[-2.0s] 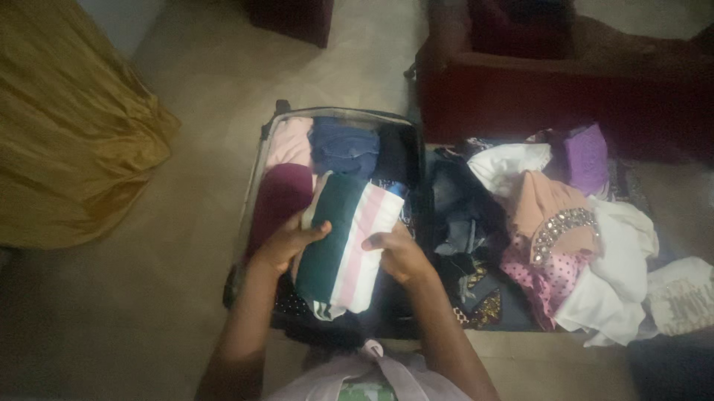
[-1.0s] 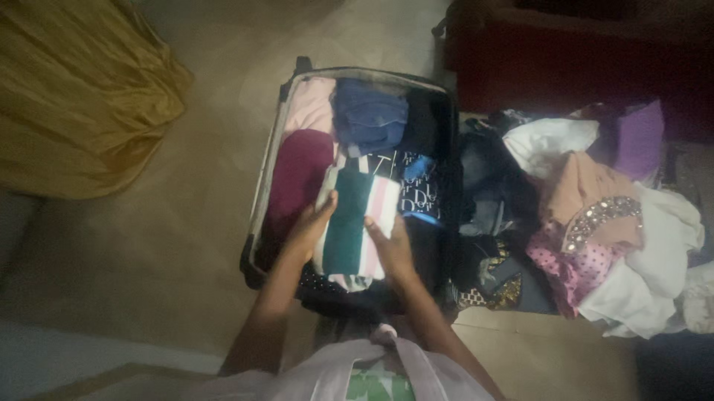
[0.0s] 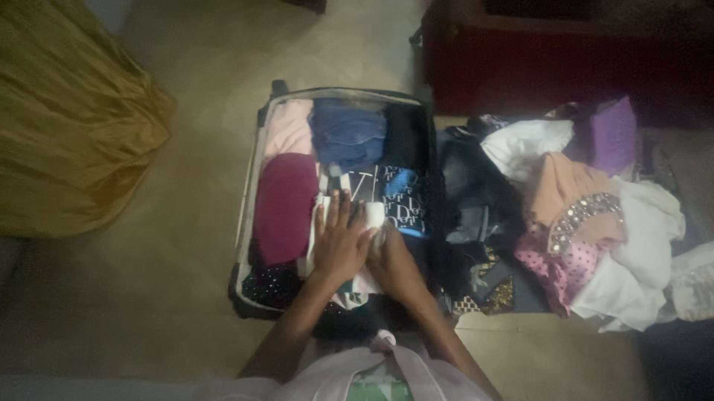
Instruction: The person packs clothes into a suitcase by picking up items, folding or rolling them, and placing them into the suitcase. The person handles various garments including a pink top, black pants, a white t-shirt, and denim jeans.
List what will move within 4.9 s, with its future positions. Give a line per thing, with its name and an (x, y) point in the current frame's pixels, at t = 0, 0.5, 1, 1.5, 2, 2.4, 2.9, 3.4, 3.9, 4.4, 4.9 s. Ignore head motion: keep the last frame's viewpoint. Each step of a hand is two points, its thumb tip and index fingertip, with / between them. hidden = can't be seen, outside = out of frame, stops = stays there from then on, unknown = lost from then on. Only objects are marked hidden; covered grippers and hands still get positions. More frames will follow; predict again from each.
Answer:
green, white and pink striped garment: (348, 247) (326, 240) stops
peach top with jeweled neckline: (573, 203) (573, 203) (562, 189) (567, 189) (555, 188) (564, 192) (440, 199) (385, 245) (384, 250) (383, 246) (383, 255)
left hand: (372, 229)/(363, 201) (449, 221)/(439, 186) (532, 207)/(514, 184) (541, 201)/(528, 192) (545, 200)/(539, 185) (544, 209)/(541, 198) (420, 194)/(409, 180) (375, 234)/(351, 198) (409, 260)/(410, 224) (418, 256)/(408, 215) (523, 233)/(523, 203)
right hand: (370, 251)/(386, 224) (482, 219)/(495, 199) (588, 242)/(609, 226) (585, 227)/(605, 213) (565, 203)/(565, 192) (572, 204)/(577, 191) (455, 211)/(465, 184) (403, 257)/(417, 233) (400, 295)/(412, 258) (450, 251)/(458, 234) (524, 247)/(532, 231)

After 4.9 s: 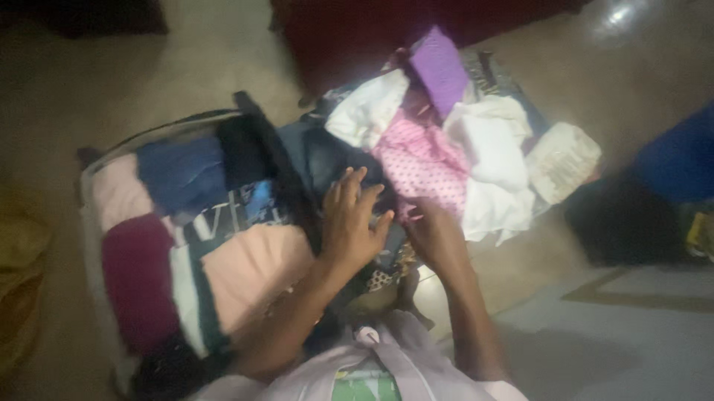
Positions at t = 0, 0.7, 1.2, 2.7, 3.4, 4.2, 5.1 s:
white t-shirt with yellow print: (366, 108) (369, 113) (380, 116) (155, 364) (170, 358) (131, 382) (131, 382)
cream shirt with gold lettering: (562, 162) (562, 162) (562, 162) (562, 162) (562, 162) (562, 162) (538, 185)
left hand: (391, 213)/(380, 185) (352, 148)/(367, 123) (360, 124)/(362, 113) (108, 360)/(94, 349) (178, 322)/(150, 303) (278, 241)/(264, 216) (519, 195)/(525, 174)
right hand: (404, 221)/(407, 203) (415, 189)/(417, 168) (392, 187)/(396, 159) (159, 356)/(159, 338) (191, 367)/(192, 330) (338, 235)/(330, 224) (538, 200)/(555, 199)

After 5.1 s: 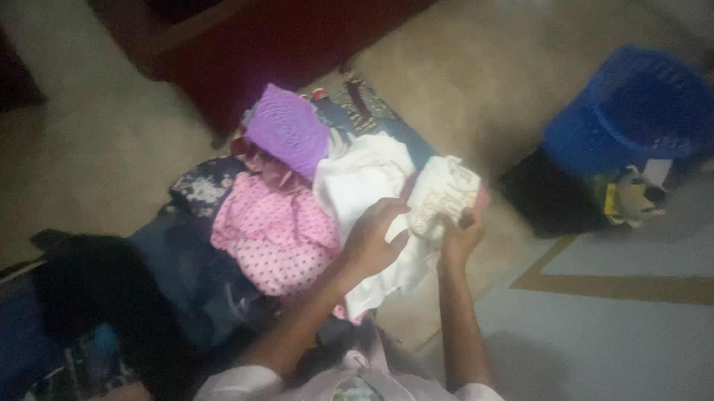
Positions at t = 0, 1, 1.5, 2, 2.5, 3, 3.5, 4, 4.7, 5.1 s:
cream shirt with gold lettering: (444, 198) (391, 209) (180, 302) (109, 332) (80, 336) (97, 352) stops
coral pink folded garment: (477, 203) (477, 203) (477, 203) (477, 203) (477, 203) (477, 203) (450, 191) (448, 197) (289, 215) (89, 353)
left hand: (404, 234)/(405, 211) (384, 207)/(377, 187) (174, 305)/(168, 270) (129, 329)/(117, 313) (102, 330)/(49, 328) (344, 239)/(337, 217) (442, 206)/(434, 179) (439, 215)/(427, 187) (271, 216)/(252, 203) (72, 361)/(57, 346)
right hand: (446, 215)/(464, 209) (391, 210)/(395, 196) (187, 306)/(188, 274) (111, 378)/(91, 335) (96, 371)/(113, 314) (350, 219)/(359, 197) (452, 208)/(471, 205) (454, 201)/(460, 189) (323, 210)/(319, 184) (133, 324)/(126, 304)

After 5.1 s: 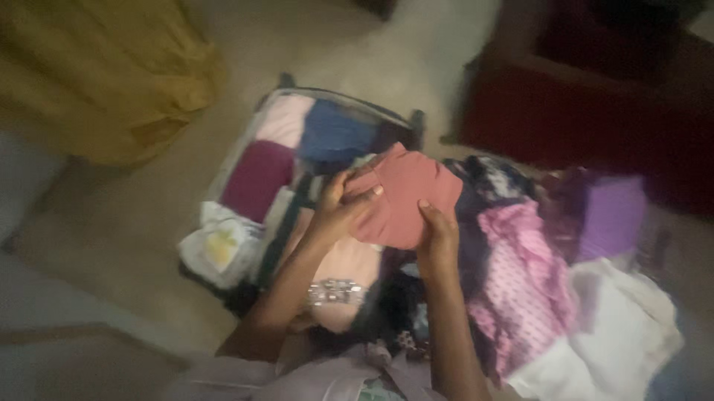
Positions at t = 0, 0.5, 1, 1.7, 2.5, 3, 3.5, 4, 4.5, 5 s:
coral pink folded garment: (402, 198) (329, 187) (328, 194) stops
plain white folded garment: (622, 312) (622, 312) (622, 312) (622, 312) (587, 318) (616, 286) (478, 218) (292, 150) (293, 138) (288, 142)
left hand: (378, 190)/(368, 172) (316, 185)/(295, 170) (428, 210)/(412, 166) (554, 286)/(565, 250) (582, 314)/(566, 264) (610, 276)/(607, 252) (476, 186)/(467, 176) (266, 152)/(234, 126) (304, 169)/(303, 146) (397, 177)/(404, 146)
right hand: (428, 208)/(427, 191) (339, 188)/(354, 181) (441, 218)/(470, 197) (525, 277)/(575, 257) (611, 327)/(609, 326) (637, 294)/(627, 281) (489, 242)/(485, 223) (303, 169)/(308, 158) (308, 154)/(309, 143) (400, 189)/(401, 161)

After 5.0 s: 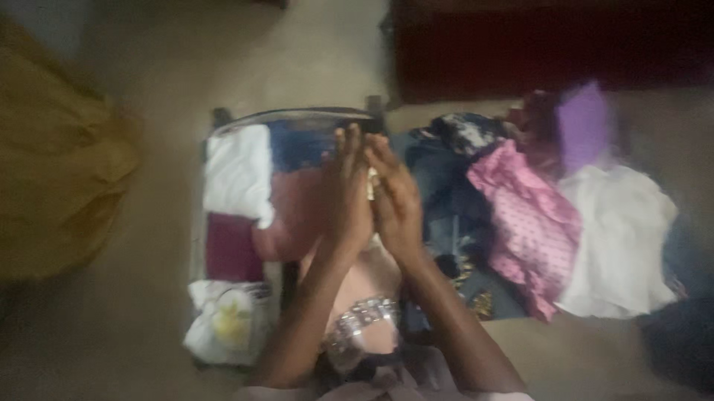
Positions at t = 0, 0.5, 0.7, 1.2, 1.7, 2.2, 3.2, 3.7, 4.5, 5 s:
purple rose-patterned garment: (583, 126) (583, 126) (557, 122) (575, 115) (579, 96) (443, 171) (389, 146) (297, 208) (345, 146) (364, 147)
left hand: (368, 170)/(363, 136) (545, 179)/(539, 152) (554, 151)/(530, 127) (576, 123)/(557, 113) (576, 124)/(561, 109) (429, 160)/(431, 145) (319, 250)/(333, 211) (287, 219)/(281, 193) (328, 132)/(326, 147) (346, 118)/(332, 121)
right hand: (378, 182)/(368, 154) (570, 165)/(578, 138) (599, 167)/(605, 145) (581, 178)/(623, 146) (530, 159)/(616, 110) (464, 189)/(451, 153) (425, 190)/(421, 182) (326, 239)/(339, 199) (351, 165)/(352, 125) (343, 168)/(353, 134)

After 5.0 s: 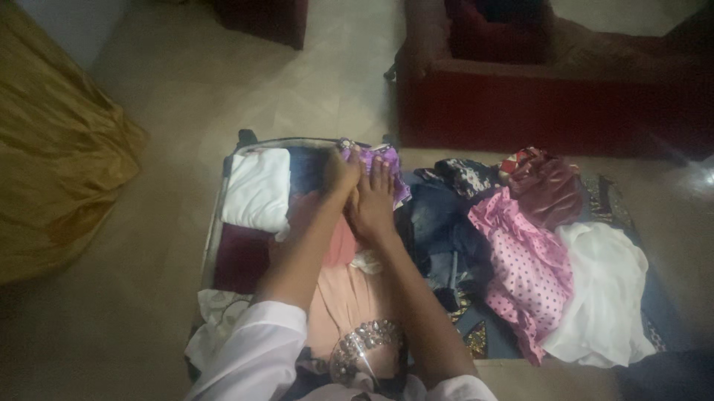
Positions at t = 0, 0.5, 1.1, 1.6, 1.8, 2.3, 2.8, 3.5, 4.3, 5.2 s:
dusty maroon velvet garment: (547, 190) (547, 190) (547, 190) (555, 182) (551, 188) (551, 196) (565, 167) (356, 167) (329, 171) (341, 169)
left hand: (357, 145)/(342, 145) (359, 160)/(353, 156) (452, 155)/(445, 149) (551, 190)/(545, 173) (546, 193)/(533, 161) (536, 200)/(516, 178) (540, 167)/(498, 145) (317, 147)/(292, 139) (331, 168)/(324, 149) (549, 197)/(545, 170)
right hand: (351, 190)/(364, 159) (353, 192)/(371, 164) (462, 182)/(472, 160) (558, 197)/(572, 182) (566, 207)/(579, 194) (565, 215)/(573, 204) (575, 187)/(569, 173) (376, 167)/(365, 158) (343, 192)/(359, 168) (516, 197)/(527, 176)

